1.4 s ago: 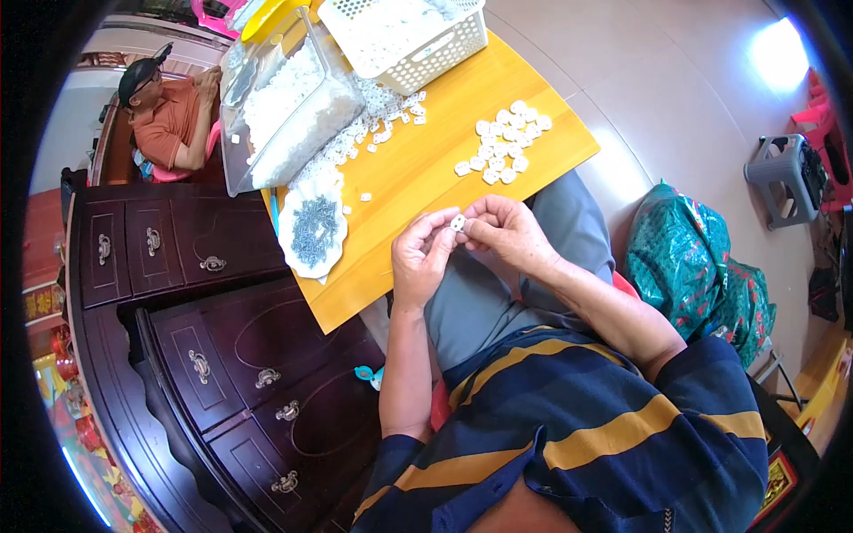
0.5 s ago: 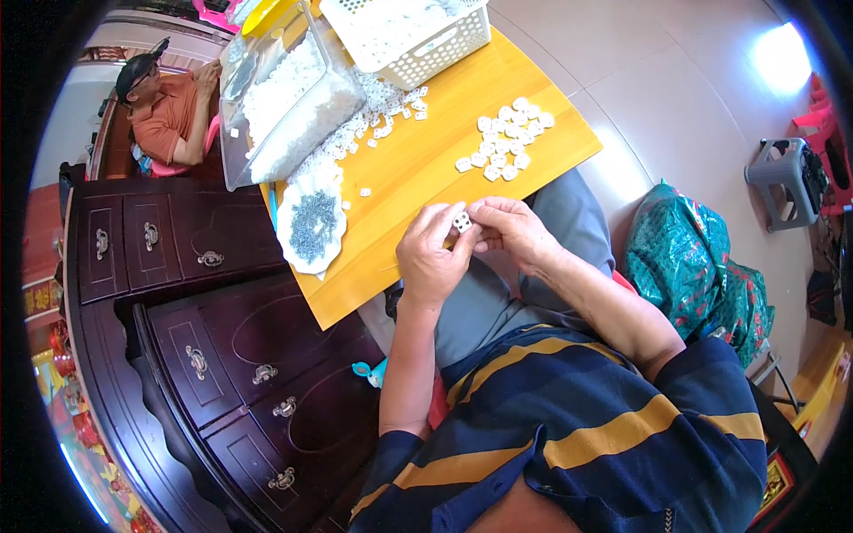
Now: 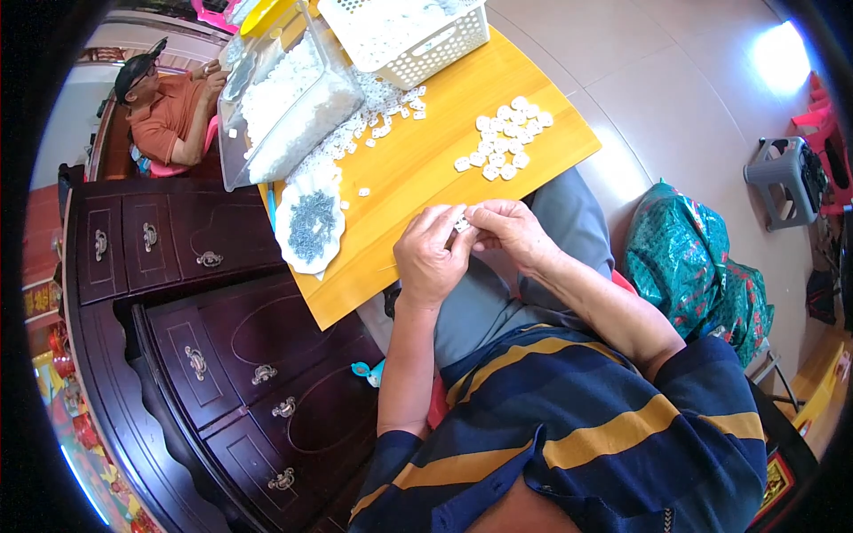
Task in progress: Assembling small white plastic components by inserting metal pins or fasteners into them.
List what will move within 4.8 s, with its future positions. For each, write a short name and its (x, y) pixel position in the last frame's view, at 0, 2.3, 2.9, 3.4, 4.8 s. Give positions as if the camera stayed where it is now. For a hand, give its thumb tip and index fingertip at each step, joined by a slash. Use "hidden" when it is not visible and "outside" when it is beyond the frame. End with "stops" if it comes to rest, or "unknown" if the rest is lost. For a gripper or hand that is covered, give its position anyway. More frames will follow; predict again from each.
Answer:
left hand: (471, 227)/(462, 208) (379, 199)/(372, 194) (455, 216)/(457, 220) (354, 247)/(338, 238) (342, 249)/(338, 250)
right hand: (469, 210)/(464, 223) (481, 196)/(484, 217) (469, 222)/(471, 219) (470, 226)/(475, 227) (464, 226)/(470, 228)

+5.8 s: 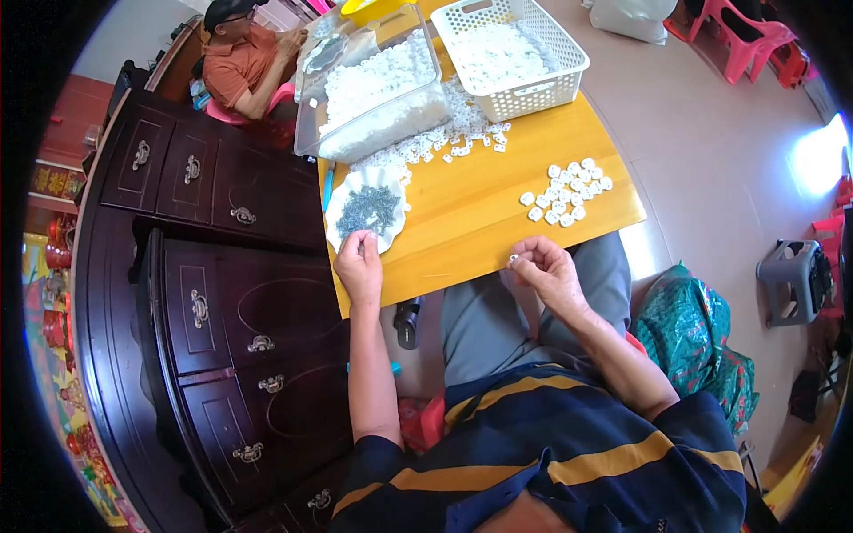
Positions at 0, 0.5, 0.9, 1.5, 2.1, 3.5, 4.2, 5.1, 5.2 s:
small white plastic base: (513, 259) (505, 258) (504, 263) (505, 268) (507, 263) (500, 270) (500, 270) (511, 255) (511, 255)
small metal pin: (363, 240) (472, 254) (502, 263) (502, 266) hidden hidden hidden hidden hidden
left hand: (371, 233)/(370, 234) (465, 252)/(462, 250) (496, 263)/(495, 260) (496, 263)/(489, 269) (385, 234)/(383, 231) (491, 266)/(490, 267) (491, 269)/(490, 268) (459, 176)/(454, 165) (459, 164)/(454, 152)

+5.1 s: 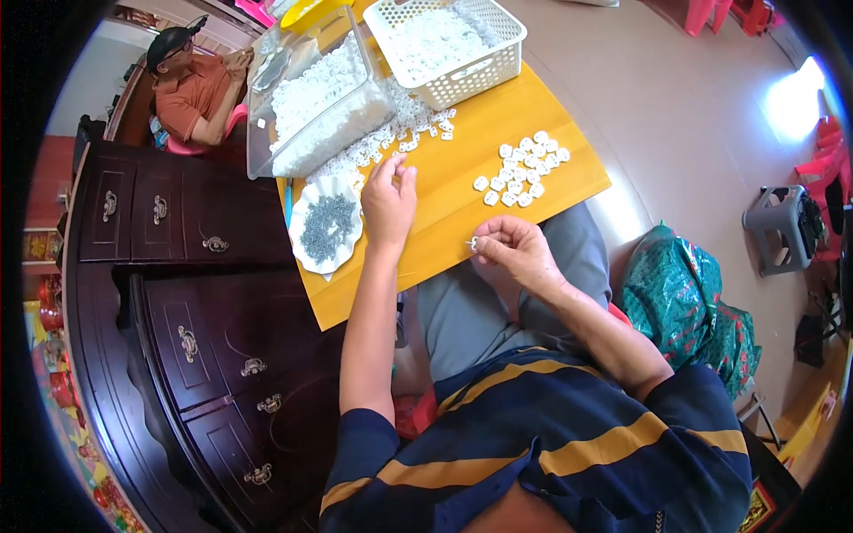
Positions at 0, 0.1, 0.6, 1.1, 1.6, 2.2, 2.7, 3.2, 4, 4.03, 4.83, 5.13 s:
white plastic cover with holes: hidden hidden hidden (447, 221) (460, 240) (450, 242) (450, 240) (460, 242) (469, 245) stops
left hand: (411, 171)/(405, 160) (410, 158)/(404, 147) (412, 150)/(405, 148) (448, 225)/(446, 211) (459, 247)/(458, 228) (450, 244)/(449, 229) (451, 240)/(452, 233) (462, 248)/(459, 231) (468, 253)/(466, 234) (468, 253)/(467, 234) (480, 258)/(472, 231) (480, 251)/(472, 230)

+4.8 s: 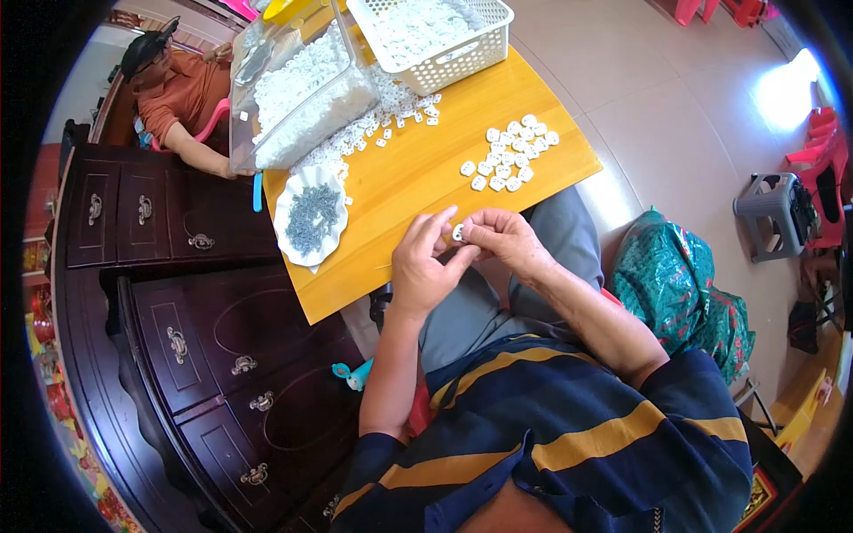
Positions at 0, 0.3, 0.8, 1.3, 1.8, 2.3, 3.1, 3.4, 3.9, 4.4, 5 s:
left hand: (467, 245)/(459, 217) (467, 238)/(458, 217) (465, 235)/(462, 217) (478, 226)/(473, 207) (501, 188)/(500, 172) (502, 181)/(505, 171) (510, 247)/(513, 234) (509, 252)/(510, 241) (501, 251)/(505, 239) (504, 250)/(508, 230) (506, 248)/(511, 234)
right hand: (464, 231)/(461, 233) (468, 222)/(464, 228) (470, 222)/(460, 232) (476, 211)/(469, 224) (526, 233)/(520, 242) (522, 230)/(515, 237) (519, 241)/(516, 244) (516, 247)/(514, 251) (512, 247)/(513, 251) (515, 241)/(513, 245) (515, 240)/(510, 247)

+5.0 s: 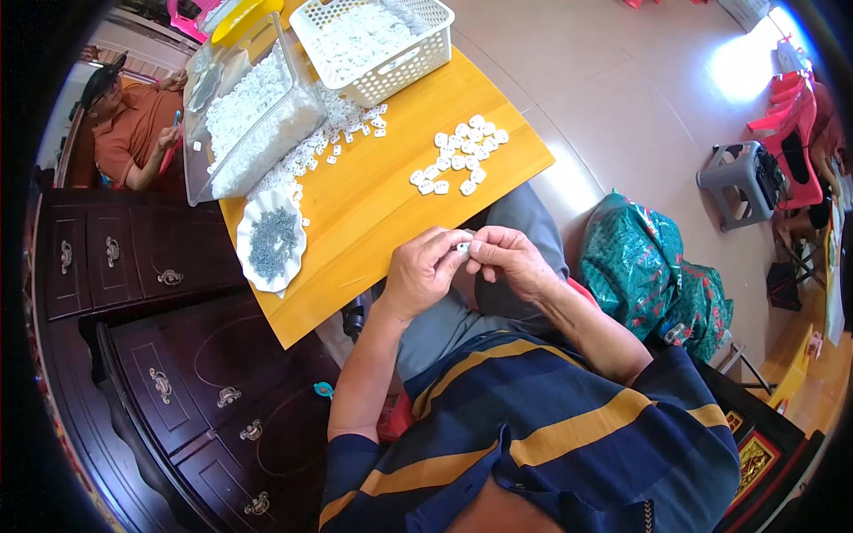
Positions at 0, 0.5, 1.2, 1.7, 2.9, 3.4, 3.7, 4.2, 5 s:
small handful of assembled white components: (432, 179) (432, 179) (474, 247) hidden (491, 82) hidden hidden hidden hidden
large handful of assembled white components: (469, 144) (469, 144) (469, 144) (469, 144) (469, 144) (469, 144) (491, 140) (509, 126) (533, 108)
left hand: (466, 253)/(470, 239) (473, 250)/(479, 232) (464, 235)/(446, 185) (490, 261)/(492, 228) (475, 256)/(475, 229) (481, 207)/(453, 157) (506, 153)/(478, 106) (539, 104)/(535, 92) (536, 105)/(531, 88)
right hand: (474, 243)/(470, 252) (490, 223)/(473, 232) (487, 216)/(461, 223) (479, 216)/(463, 219) (514, 55)/(477, 58) (560, 59)/(526, 63) (535, 79)/(498, 85) (520, 97)/(502, 94) (535, 94)/(518, 91)

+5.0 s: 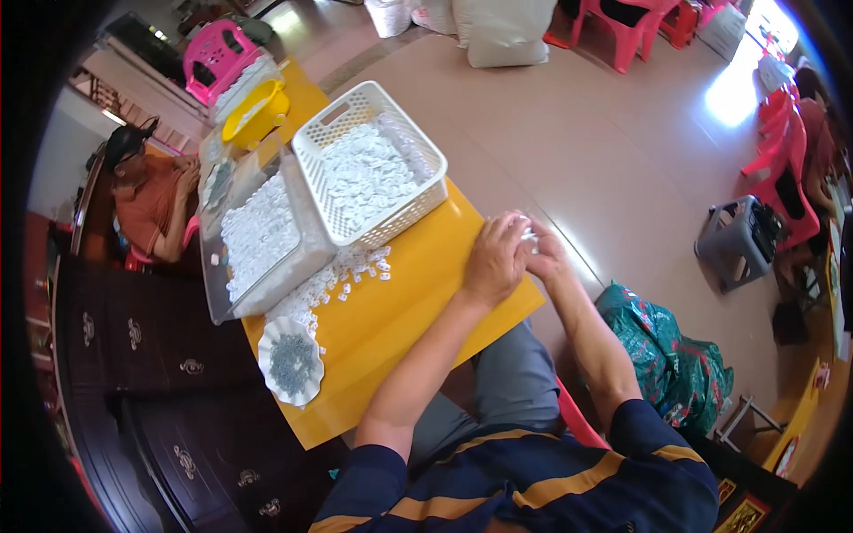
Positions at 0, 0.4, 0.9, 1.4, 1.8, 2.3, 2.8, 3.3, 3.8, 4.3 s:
large handful of assembled white components: (528, 237) (472, 137) hidden hidden hidden hidden hidden hidden hidden hidden
handful of loose white plastic parts: hidden hidden hidden hidden hidden (295, 198) (252, 174) (336, 259) (391, 304) (383, 322)
left hand: (529, 241)/(525, 222) (453, 326)/(444, 306) (409, 350)/(399, 335) (416, 353)/(408, 338) unknown
right hand: (531, 213)/(515, 211) (477, 109)/(455, 112) (278, 199)/(281, 178) (277, 186)/(286, 158) (282, 209)/(294, 177) (292, 201)/(295, 186) (249, 179)/(262, 170) (324, 252)/(334, 245) (379, 298)/(385, 285) (385, 306)/(387, 298)

